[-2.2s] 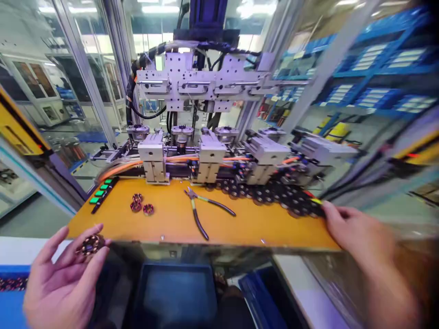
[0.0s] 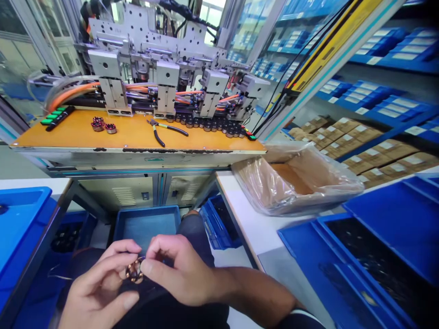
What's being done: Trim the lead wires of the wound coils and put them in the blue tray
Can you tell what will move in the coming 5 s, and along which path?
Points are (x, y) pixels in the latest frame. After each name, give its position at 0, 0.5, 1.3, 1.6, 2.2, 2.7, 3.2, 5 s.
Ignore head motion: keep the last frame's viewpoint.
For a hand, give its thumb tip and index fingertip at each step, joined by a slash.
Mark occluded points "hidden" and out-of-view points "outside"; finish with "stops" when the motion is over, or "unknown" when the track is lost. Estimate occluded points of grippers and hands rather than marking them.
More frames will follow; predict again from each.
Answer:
copper-wound stator coil: (135, 271) (138, 273) (141, 288) (143, 294) (140, 301) (138, 301) (137, 303) (150, 286)
left hand: (136, 280)/(134, 260) (138, 279)/(135, 263) (139, 296)/(137, 277) (146, 306)/(142, 280) (141, 328)/(143, 286) (135, 326)/(144, 291) (132, 328)/(145, 291) (118, 298)/(133, 278)
right hand: (139, 267)/(154, 270) (148, 278)/(163, 272) (144, 283)/(154, 274) (155, 283)/(153, 292) (153, 294)/(156, 300) (157, 301)/(152, 285) (148, 318)/(147, 294) (164, 290)/(159, 290)

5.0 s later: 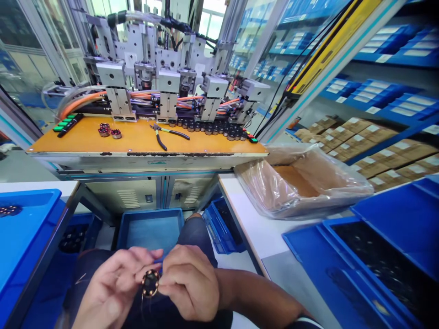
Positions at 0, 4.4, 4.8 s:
copper-wound stator coil: (150, 282) (131, 272) (140, 256)
left hand: (121, 292)/(135, 275) (139, 286)/(123, 274) (140, 266)/(127, 254)
right hand: (163, 287)/(159, 287) (149, 265)/(151, 278) (141, 275)/(155, 268)

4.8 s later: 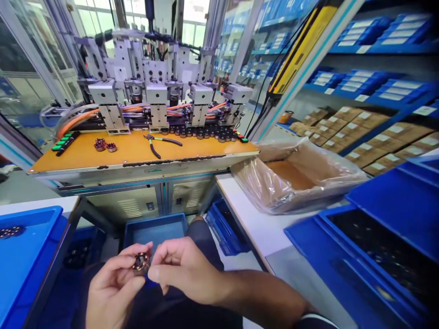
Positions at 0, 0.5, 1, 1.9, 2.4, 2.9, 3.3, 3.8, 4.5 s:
copper-wound stator coil: (141, 263) (151, 260) (154, 257) (145, 262) (132, 264) (117, 265) (105, 266) (116, 266) (123, 269)
green and black wire cutters: (159, 144) (159, 144) (159, 144) (159, 144) (159, 144) (155, 144) (168, 156) (170, 291) (164, 294)
left hand: (142, 273)/(129, 262) (133, 255)/(136, 254) (159, 271)/(152, 245) (146, 282)/(144, 257) unknown
right hand: (142, 281)/(156, 274) (148, 288)/(145, 264) (167, 262)/(157, 250) (176, 267)/(175, 270) (150, 248)/(158, 255) (147, 154)/(156, 146) (176, 168)/(166, 155) outside/(153, 283) outside/(143, 286)

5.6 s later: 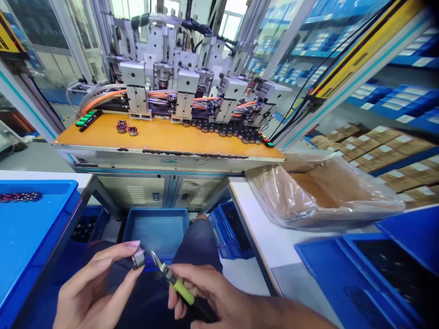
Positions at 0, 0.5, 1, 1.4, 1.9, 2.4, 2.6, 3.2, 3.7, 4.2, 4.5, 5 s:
copper-wound stator coil: (138, 259) (139, 265) (139, 265) (139, 264) (114, 264) outside (17, 232) (30, 206) hidden hidden hidden hidden
red-wound stator coil: (121, 123) (121, 123) (121, 123) (121, 123) (121, 123) (121, 123) (121, 123) (121, 123) (121, 123) (112, 128) (107, 136) (44, 134)
green and black wire cutters: (180, 288) (174, 294) (173, 291) (179, 272) (187, 176) (174, 137) (175, 137) (174, 135) (176, 129) (170, 133) stops
left hand: (129, 273)/(116, 255) (130, 281)/(119, 262) (128, 282)/(119, 265) (133, 278)/(128, 258) (112, 273)/(112, 260) outside (25, 229)/(22, 227) (44, 201)/(36, 197) (50, 160)/(30, 147) (116, 133)/(112, 125) (112, 135)/(109, 129) (51, 127)/(50, 120)
right hand: outside/(159, 272) outside/(156, 279) outside/(156, 300) (185, 315)/(165, 258) (190, 190)/(176, 162) (174, 142)/(176, 137) (175, 141)/(176, 137) (175, 140)/(176, 135) (173, 132)/(176, 125) (171, 137)/(171, 135) (169, 140)/(169, 139) (166, 134)/(168, 132)

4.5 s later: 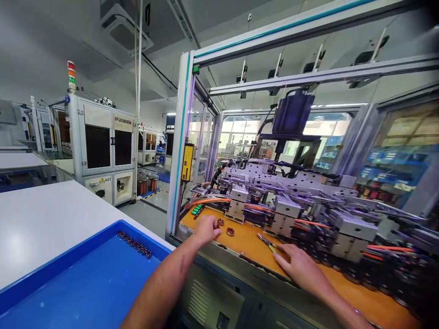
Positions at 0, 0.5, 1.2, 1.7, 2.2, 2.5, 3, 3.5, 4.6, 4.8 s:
red-wound stator coil: (215, 224) (195, 217) outside outside outside outside outside outside outside outside
green and black wire cutters: (273, 248) (277, 247) (300, 259) stops
left hand: (222, 225)/(218, 219) (204, 217)/(201, 211) outside outside outside outside outside outside outside outside
right hand: (275, 252)/(272, 249) (273, 245)/(273, 242) outside outside outside outside outside outside outside outside

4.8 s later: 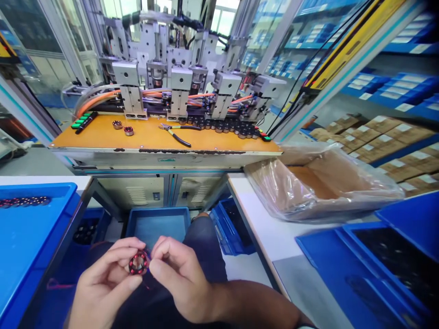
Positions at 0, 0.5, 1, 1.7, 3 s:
red-wound stator coil: (139, 264) (143, 271) (151, 280) (152, 277) (152, 286)
left hand: (140, 271)/(135, 255) (145, 276)/(142, 262) (154, 283)/(152, 268) (153, 282)/(150, 266) (149, 303)/(154, 277)
right hand: (152, 265)/(159, 274) (156, 253)/(165, 260) (158, 268)/(167, 255) (153, 264)/(165, 265) (167, 283)/(172, 292)

